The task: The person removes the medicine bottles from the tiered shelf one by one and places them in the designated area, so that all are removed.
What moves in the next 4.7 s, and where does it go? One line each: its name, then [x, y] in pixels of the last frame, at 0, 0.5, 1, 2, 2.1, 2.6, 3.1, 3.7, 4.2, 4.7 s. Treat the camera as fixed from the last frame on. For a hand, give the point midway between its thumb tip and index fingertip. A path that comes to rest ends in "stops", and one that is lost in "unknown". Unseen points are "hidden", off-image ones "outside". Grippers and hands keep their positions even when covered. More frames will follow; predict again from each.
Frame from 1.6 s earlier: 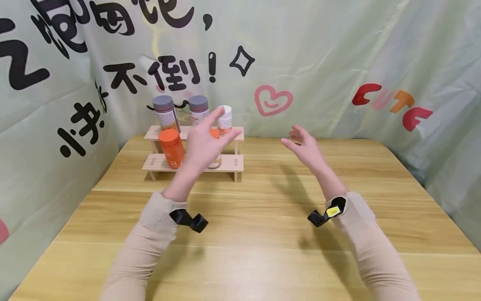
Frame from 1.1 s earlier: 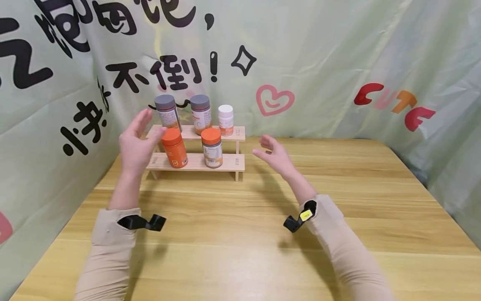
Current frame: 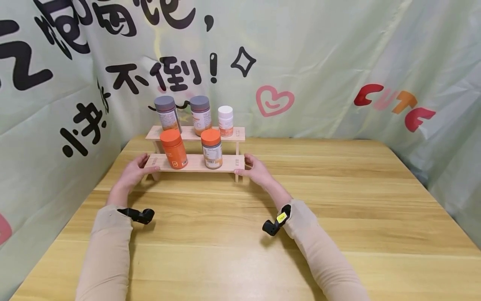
two-tier wooden shelf: [195, 150] [195, 150] [197, 152] [212, 157] [213, 158] [218, 161] [224, 163] stops
small white medicine bottle: [225, 121] [225, 121] [228, 122] [245, 128] [247, 129] [251, 132] [258, 134] stops
gray-capped medicine bottle: [201, 115] [201, 115] [203, 116] [219, 123] [221, 123] [226, 126] [232, 128] stops
gray-capped medicine bottle: [168, 115] [168, 115] [170, 117] [185, 122] [186, 123] [190, 126] [196, 126] stops
left hand: [155, 159] [157, 160] [159, 161] [171, 169] [172, 169] [176, 171] stops
right hand: [244, 162] [243, 162] [245, 164] [261, 172] [262, 173] [268, 177] [274, 179] [287, 166] [291, 133] [268, 125]

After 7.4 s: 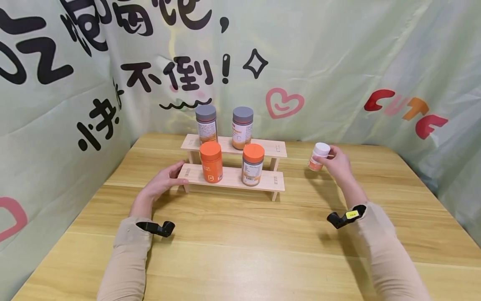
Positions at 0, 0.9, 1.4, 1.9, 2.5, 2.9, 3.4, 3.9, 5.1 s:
gray-capped medicine bottle: [242, 128] [242, 128] [242, 128] [242, 128] [242, 128] [242, 128] [242, 128] [242, 128] [257, 125]
right hand: [324, 152] [321, 159] [327, 156] [331, 141] [313, 119] [293, 113] [266, 114] [250, 117] [263, 117]

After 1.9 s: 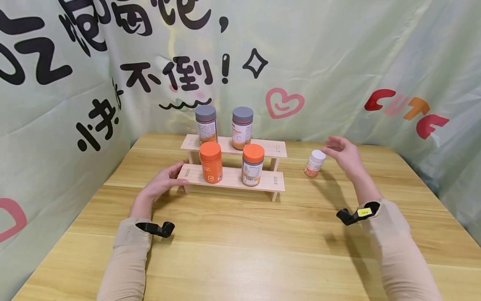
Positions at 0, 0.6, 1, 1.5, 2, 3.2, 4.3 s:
gray-capped medicine bottle: [242, 128] [242, 128] [242, 128] [242, 128] [242, 128] [257, 125] [327, 126]
right hand: [331, 141] [313, 119] [293, 113] [266, 114] [250, 117] [263, 117] [335, 117]

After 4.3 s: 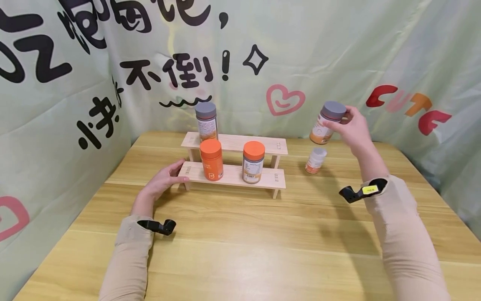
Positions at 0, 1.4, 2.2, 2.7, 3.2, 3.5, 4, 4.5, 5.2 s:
gray-capped medicine bottle: [328, 123] [343, 153] [340, 158] stops
right hand: [336, 114] [353, 147] [350, 152] [357, 147] [358, 130] [345, 121] [315, 109] [276, 103] [234, 104]

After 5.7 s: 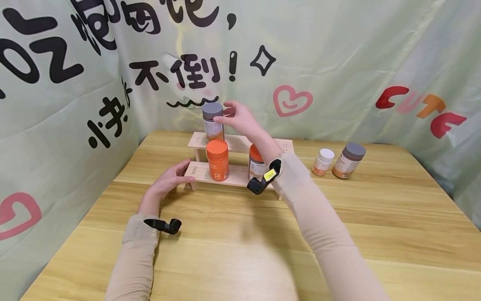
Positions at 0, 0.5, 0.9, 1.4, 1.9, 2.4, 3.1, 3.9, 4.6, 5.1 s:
gray-capped medicine bottle: [213, 124] [214, 123] [213, 124] [215, 124] [226, 122] [243, 117] [271, 117] [323, 117] [370, 122] [395, 131]
right hand: [222, 110] [217, 112] [217, 113] [217, 114] [230, 109] [248, 105] [276, 105] [332, 104] [383, 107] [411, 118]

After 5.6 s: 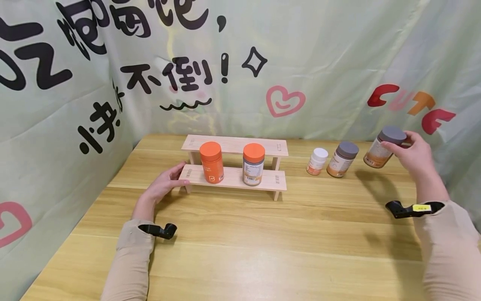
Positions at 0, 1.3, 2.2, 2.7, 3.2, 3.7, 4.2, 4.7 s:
gray-capped medicine bottle: [384, 147] [368, 165] stops
right hand: [398, 137] [380, 155] [391, 151] [382, 136] [346, 130] [305, 134] [276, 144] [262, 154]

